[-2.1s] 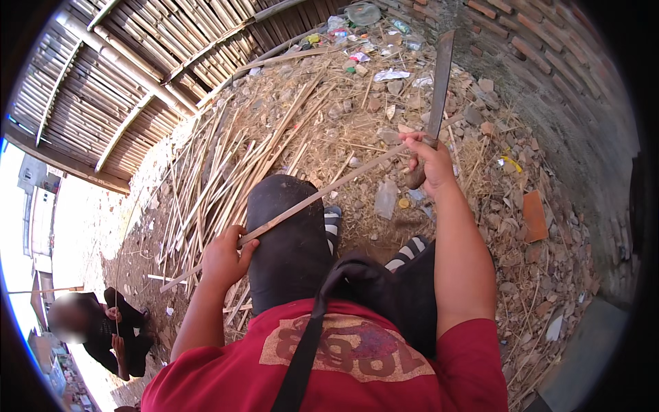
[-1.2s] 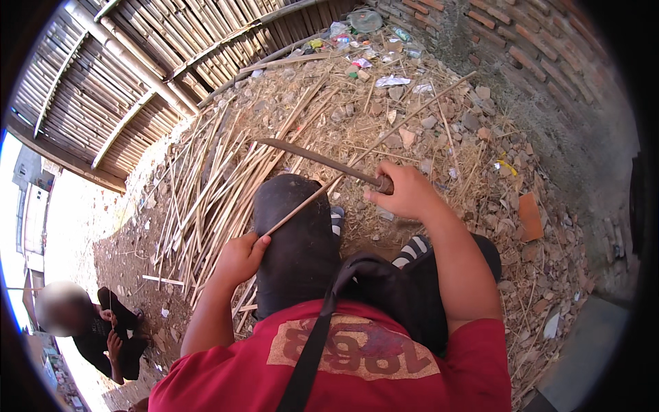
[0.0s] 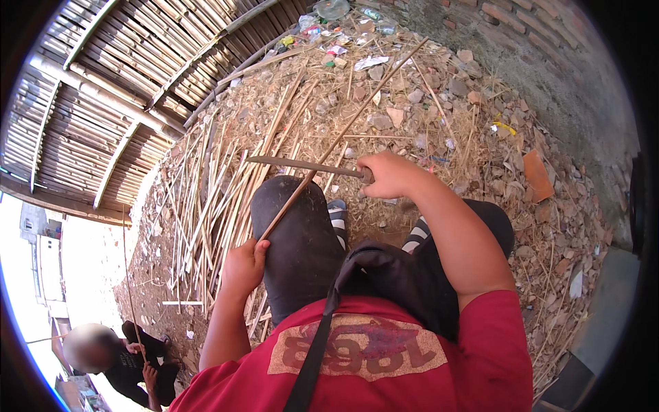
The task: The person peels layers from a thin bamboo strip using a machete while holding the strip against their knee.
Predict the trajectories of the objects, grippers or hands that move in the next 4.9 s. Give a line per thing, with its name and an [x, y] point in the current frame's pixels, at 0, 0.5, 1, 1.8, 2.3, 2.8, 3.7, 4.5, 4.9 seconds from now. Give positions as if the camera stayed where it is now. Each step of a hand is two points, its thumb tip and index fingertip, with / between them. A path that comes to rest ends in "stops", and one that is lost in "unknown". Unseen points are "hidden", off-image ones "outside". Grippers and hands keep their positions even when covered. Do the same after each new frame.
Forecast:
machete: [312, 166] [307, 158] [311, 158] [309, 168] [325, 138] [352, 126] [309, 167] [359, 113] [303, 171]
thin bamboo strip: [317, 167] [320, 166] [321, 167] [324, 169] [325, 161] [323, 165] [318, 162] [326, 160] [334, 166]
right hand: [368, 190]/[365, 177] [364, 178]/[365, 169] [370, 176]/[372, 167] [371, 184]/[370, 168] [373, 169]/[373, 159] [389, 168]/[392, 157] [366, 184]/[365, 175] [394, 155]/[398, 139] [362, 186]/[360, 172]

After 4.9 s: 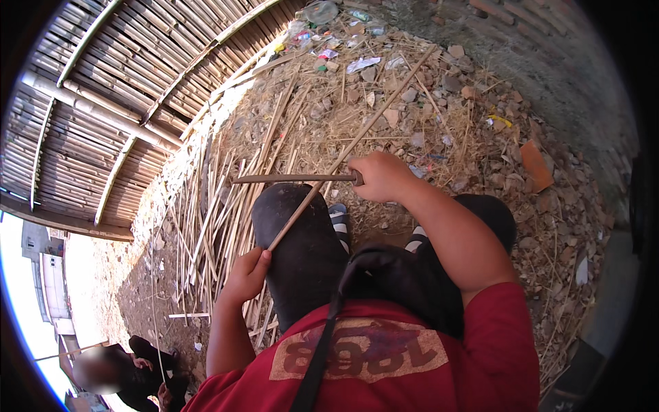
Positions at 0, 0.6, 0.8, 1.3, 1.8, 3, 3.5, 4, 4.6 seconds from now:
machete: [301, 177] [308, 158] [314, 157] [311, 157] [304, 171] [325, 148] [319, 143] [339, 117] [313, 161]
thin bamboo strip: [332, 170] [317, 166] [316, 167] [318, 167] [323, 170] [325, 161] [315, 158] [322, 154] [322, 165]
right hand: [361, 188]/[358, 174] [362, 183]/[363, 174] [368, 184]/[367, 173] [367, 179]/[365, 170] [365, 186]/[364, 172] [372, 173]/[372, 164] [373, 168]/[373, 160] [386, 156]/[386, 142] [374, 174]/[370, 161]

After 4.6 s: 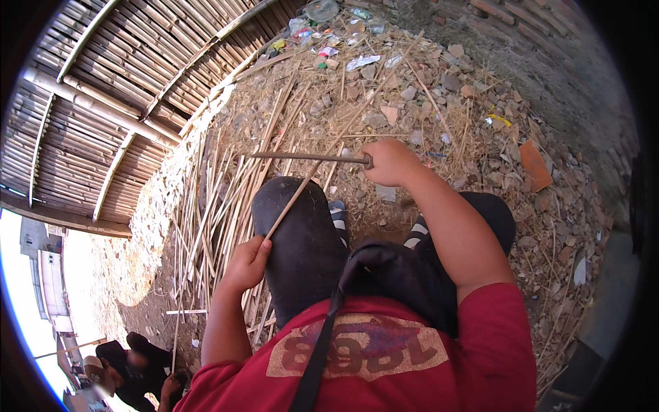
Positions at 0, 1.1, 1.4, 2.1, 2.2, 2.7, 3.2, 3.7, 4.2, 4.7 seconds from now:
machete: [312, 157] [372, 66] [361, 88] [341, 100] [351, 90] [361, 96] [456, 44] [312, 144] [321, 125] [303, 165]
thin bamboo strip: [321, 161] [174, 40] [188, 43] [240, 78] [255, 98] [278, 149] [271, 101] [311, 171] [297, 181] [303, 197]
left hand: [268, 241]/[262, 254] [208, 138]/[236, 148] [264, 90]/[290, 93] [237, 114]/[226, 108] [247, 125]/[208, 125] [238, 146]/[237, 131] [240, 181]/[238, 180] [293, 203]/[286, 212] [291, 199]/[285, 211] [299, 206]/[289, 215]
right hand: [373, 170]/[369, 158] [365, 134]/[381, 132] [358, 154]/[372, 151] [382, 191]/[386, 168] [390, 191]/[393, 167] [408, 179]/[403, 166] [440, 85]/[446, 95] [365, 168]/[371, 160] [362, 164]/[364, 153] [363, 176]/[363, 164]

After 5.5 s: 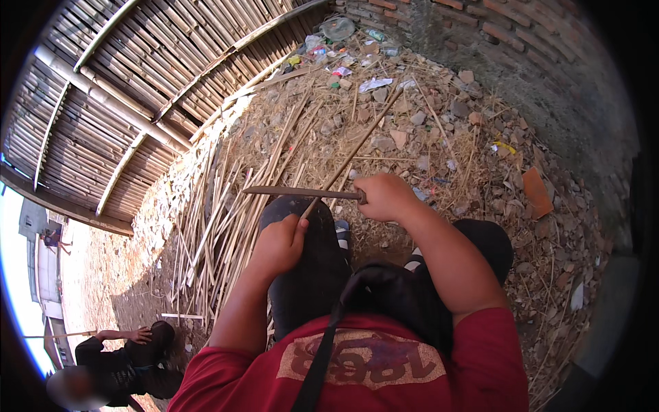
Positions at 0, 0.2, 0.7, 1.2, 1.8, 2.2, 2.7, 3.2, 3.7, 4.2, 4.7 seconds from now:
machete: [306, 192] [329, 153] [307, 186] [321, 169] [355, 142] [351, 140] [326, 167] [317, 191] [320, 189] [326, 170] [355, 132]
left hand: [304, 221]/[296, 231] [304, 219]/[296, 229] [305, 223]/[295, 231] [307, 226]/[297, 232] [311, 228]/[300, 231] [310, 227]/[298, 230] [309, 226]/[298, 231] [304, 226]/[297, 230] [302, 223]/[292, 232] [309, 234]/[297, 244] [323, 247]/[311, 239]
right hand: [365, 205]/[366, 192] [373, 191]/[373, 181] [367, 200]/[365, 184] [374, 199]/[375, 189] [391, 182]/[394, 171] [387, 186]/[389, 179] [379, 194]/[380, 183] [378, 196]/[378, 179] [379, 198]/[379, 183] [381, 187]/[385, 177] [387, 180]/[386, 164]

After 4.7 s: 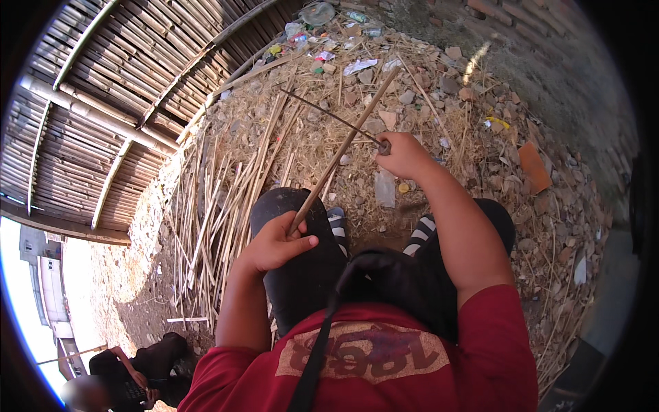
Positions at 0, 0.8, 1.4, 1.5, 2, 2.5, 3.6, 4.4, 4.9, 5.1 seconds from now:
machete: [338, 117] [323, 131] [297, 172] [339, 116] [372, 79] [423, 69] [490, 113] [477, 108] [467, 108] [465, 110]
thin bamboo strip: [306, 207] [305, 207] [302, 211] [306, 210] [295, 204] [210, 188] hidden hidden hidden hidden
pale bamboo strip: hidden hidden hidden hidden hidden hidden [259, 207] [259, 207] [267, 208] [273, 211]
left hand: [315, 241]/[302, 234] [310, 241]/[302, 232] [310, 245]/[301, 233] [313, 244]/[303, 232] [302, 233]/[294, 233] [214, 216]/[209, 220] [216, 232]/[209, 232] [260, 242]/[246, 235] [260, 248]/[253, 244] [266, 249]/[260, 247]
right hand: [376, 164]/[373, 147] [365, 169]/[366, 158] [356, 181]/[356, 166] [369, 163]/[371, 150] [392, 133]/[401, 118] [415, 113]/[424, 115] [483, 142]/[496, 134] [473, 141]/[483, 136] [466, 142]/[476, 140] [464, 143]/[473, 139]

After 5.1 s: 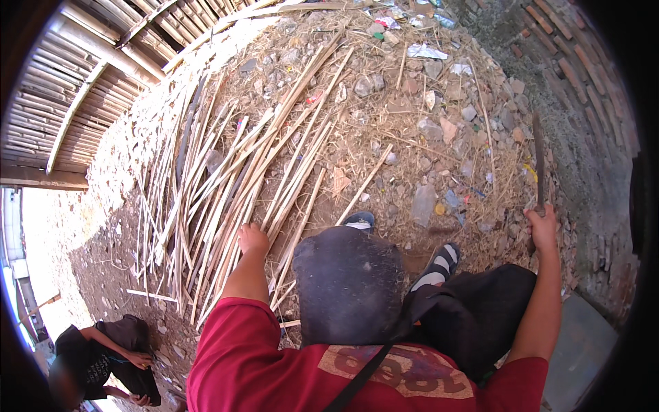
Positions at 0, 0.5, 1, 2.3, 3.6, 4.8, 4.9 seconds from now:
machete: [541, 180] [530, 167] [470, 167] [463, 172] [473, 183] [520, 156] [490, 176]
pale bamboo strip: [280, 187] [279, 186] [317, 151] [421, 209] [439, 205] [432, 229] [425, 225]
left hand: [261, 233]/[253, 228] [259, 239]/[251, 244] [251, 274]/[243, 278] [310, 317]/[296, 318] [307, 320]/[291, 324] [333, 321]/[315, 320] [330, 322]/[311, 322]
right hand: [527, 209]/[534, 208] [519, 210]/[525, 203] [500, 215]/[509, 207] [485, 224]/[486, 208] [505, 221]/[507, 207] [512, 227]/[511, 212] [499, 236]/[501, 215]

